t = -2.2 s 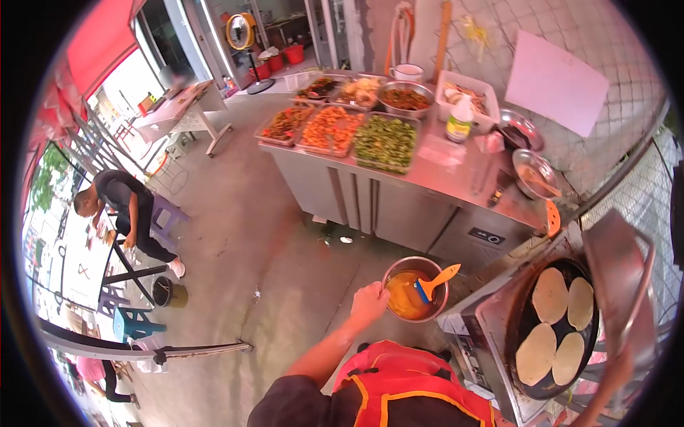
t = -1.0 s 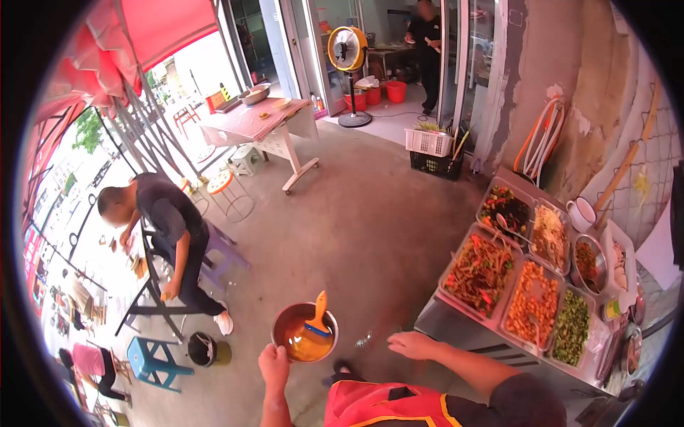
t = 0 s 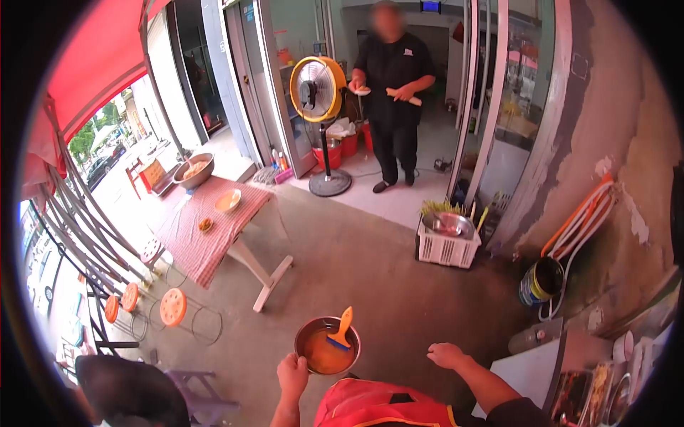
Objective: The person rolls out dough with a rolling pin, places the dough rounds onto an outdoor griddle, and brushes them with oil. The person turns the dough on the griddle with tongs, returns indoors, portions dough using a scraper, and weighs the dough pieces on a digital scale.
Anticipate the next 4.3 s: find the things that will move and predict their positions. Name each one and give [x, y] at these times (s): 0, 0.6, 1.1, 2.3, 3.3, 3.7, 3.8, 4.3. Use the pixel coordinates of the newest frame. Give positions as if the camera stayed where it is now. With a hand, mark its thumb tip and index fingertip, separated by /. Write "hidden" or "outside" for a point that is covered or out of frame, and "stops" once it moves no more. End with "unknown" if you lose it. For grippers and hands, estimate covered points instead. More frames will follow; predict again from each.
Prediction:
metal oil pot with orange brush: [327, 346] [364, 194] [384, 154] [365, 117] [377, 74] [377, 62] [376, 59] [362, 65]
left hand: [301, 358]/[301, 365] [341, 233]/[338, 240] [368, 193]/[365, 199] [358, 143]/[355, 147] [370, 92]/[369, 94] [366, 82]/[367, 84] [365, 78]/[365, 80] [350, 84]/[350, 86]
right hand: [429, 356]/[432, 353] [399, 139]/[397, 115] [440, 221]/[438, 219] [408, 138]/[406, 134] [436, 132]/[438, 135] [436, 120]/[439, 122] [435, 111]/[437, 112] [409, 87]/[409, 88]

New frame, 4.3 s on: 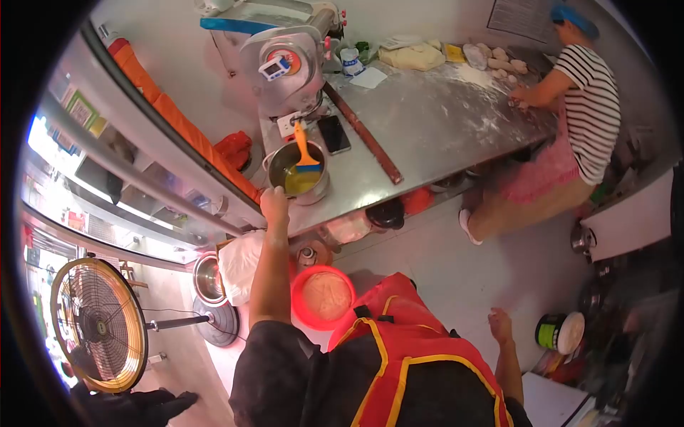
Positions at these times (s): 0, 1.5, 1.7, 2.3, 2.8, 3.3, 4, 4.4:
metal oil pot with orange brush: [298, 173] hidden hidden hidden hidden hidden [303, 159] [303, 159]
black smartphone: [333, 133] hidden hidden [618, 357] [626, 389] [621, 393] hidden hidden

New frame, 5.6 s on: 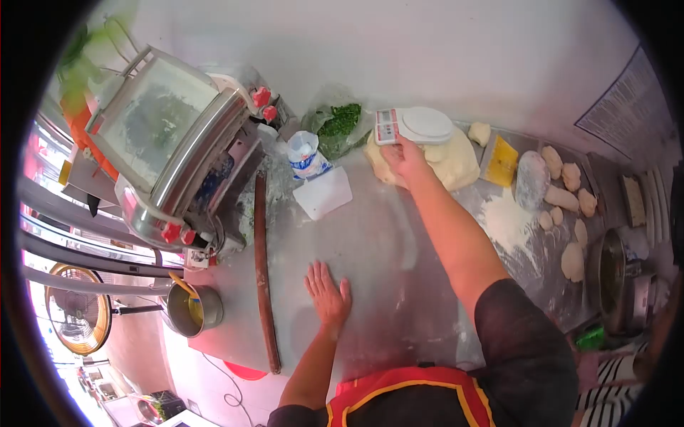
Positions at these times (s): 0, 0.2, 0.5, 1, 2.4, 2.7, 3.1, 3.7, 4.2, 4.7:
white digital kitchen scale: [414, 125] [416, 118] [428, 171] [312, 296] [298, 290] stops
yellow dough scraper: [500, 161] [500, 161] [500, 161] [500, 161] [500, 161] [500, 161] [503, 153] [414, 295] [374, 313] [421, 281]
left hand: [344, 281]/[322, 263] [344, 280]/[323, 262] [340, 282]/[321, 265] [301, 323]/[296, 312] [387, 292]/[371, 274] [396, 278]/[381, 261] [396, 276]/[382, 259] [403, 300]/[390, 281] [353, 327]/[345, 326] [401, 296]/[394, 286]
right hand: [396, 137]/[392, 138] [400, 119]/[399, 119] [434, 203]/[428, 193] [344, 306]/[348, 297] [492, 215]/[496, 209] [494, 177]/[507, 176] [504, 155]/[515, 153] [443, 291]/[437, 282] [421, 304]/[428, 277] [436, 301]/[444, 273]

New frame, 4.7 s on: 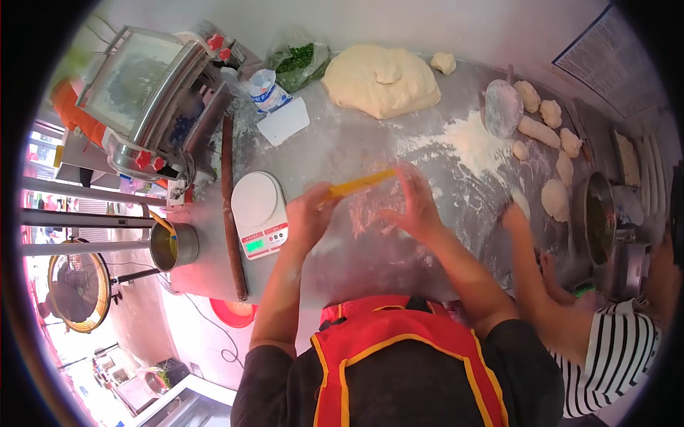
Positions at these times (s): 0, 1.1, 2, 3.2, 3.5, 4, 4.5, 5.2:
yellow dough scraper: [361, 184] [356, 60] [347, 55] [400, 101] [470, 125] [435, 133] [368, 147] [445, 204]
long strip of dough: hidden hidden [372, 105] [373, 115] [384, 109] [373, 114] [342, 109] [386, 189]
left hand: [340, 199]/[333, 188] [361, 94]/[341, 78] [370, 126]/[355, 110] [399, 131]/[408, 121] [411, 126]/[414, 106] [415, 110]/[417, 102] [360, 142]/[359, 113] [385, 212]/[382, 193]
right hand: [382, 208]/[387, 178] [373, 63]/[360, 42] [370, 65]/[364, 52] [425, 100]/[418, 88] [475, 116]/[494, 97] [437, 126]/[452, 106] [367, 134]/[382, 107] [446, 197]/[454, 161]

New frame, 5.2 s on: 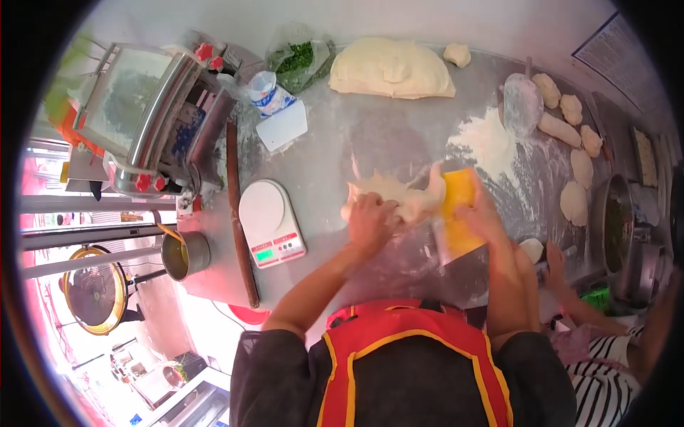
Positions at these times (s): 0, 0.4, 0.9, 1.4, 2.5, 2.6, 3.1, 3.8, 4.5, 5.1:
yellow dough scraper: [460, 215] [479, 242] [484, 258] [473, 250] [366, 232] [368, 234] [368, 236] [373, 238] [286, 249] [232, 242]
long strip of dough: [398, 199] [407, 204] [405, 174] [400, 206] [415, 201] stops
small cut dough piece: hidden hidden hidden hidden [361, 224] [358, 231] [257, 214] [251, 226] [255, 214] [257, 211]
left hand: [396, 224]/[393, 204] [387, 214]/[389, 187] [418, 188]/[415, 153] [394, 227]/[371, 197] [368, 231]/[351, 215] [359, 230]/[343, 216] [249, 210]/[237, 204] [335, 290]/[332, 283] [255, 222]/[242, 217] [256, 232]/[254, 230]
right hand: [461, 209]/[470, 169] [487, 244]/[511, 208] [492, 262]/[519, 228] [479, 252]/[503, 215] [375, 230]/[361, 194] [376, 231]/[362, 194] [372, 234]/[361, 197] [365, 232]/[361, 197] [301, 253]/[275, 218] [258, 247]/[223, 233]

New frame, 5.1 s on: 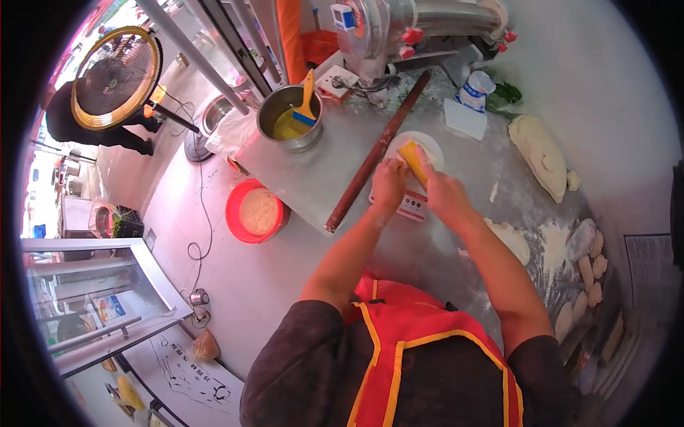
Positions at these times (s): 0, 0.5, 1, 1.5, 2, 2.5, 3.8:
yellow dough scraper: [415, 162] [445, 189] [464, 222] [454, 210] [500, 228] [522, 259] [509, 236]
small cut dough piece: [420, 157] [417, 156] [417, 156] [417, 156] [435, 157] [478, 154] [478, 154]
small cut dough piece: hidden hidden hidden hidden hidden [493, 242] [425, 156]
left hand: [408, 171]/[404, 168] [398, 210]/[400, 212] [372, 167]/[375, 174] [408, 150]/[403, 148] [437, 151]/[427, 152] [494, 235]/[488, 219] [424, 149]/[411, 144]
right hand: [431, 188]/[421, 149] [459, 207]/[469, 172] [473, 228]/[489, 195] [462, 211]/[479, 180] [508, 234]/[530, 212] [521, 274]/[542, 254] [507, 248]/[523, 226]

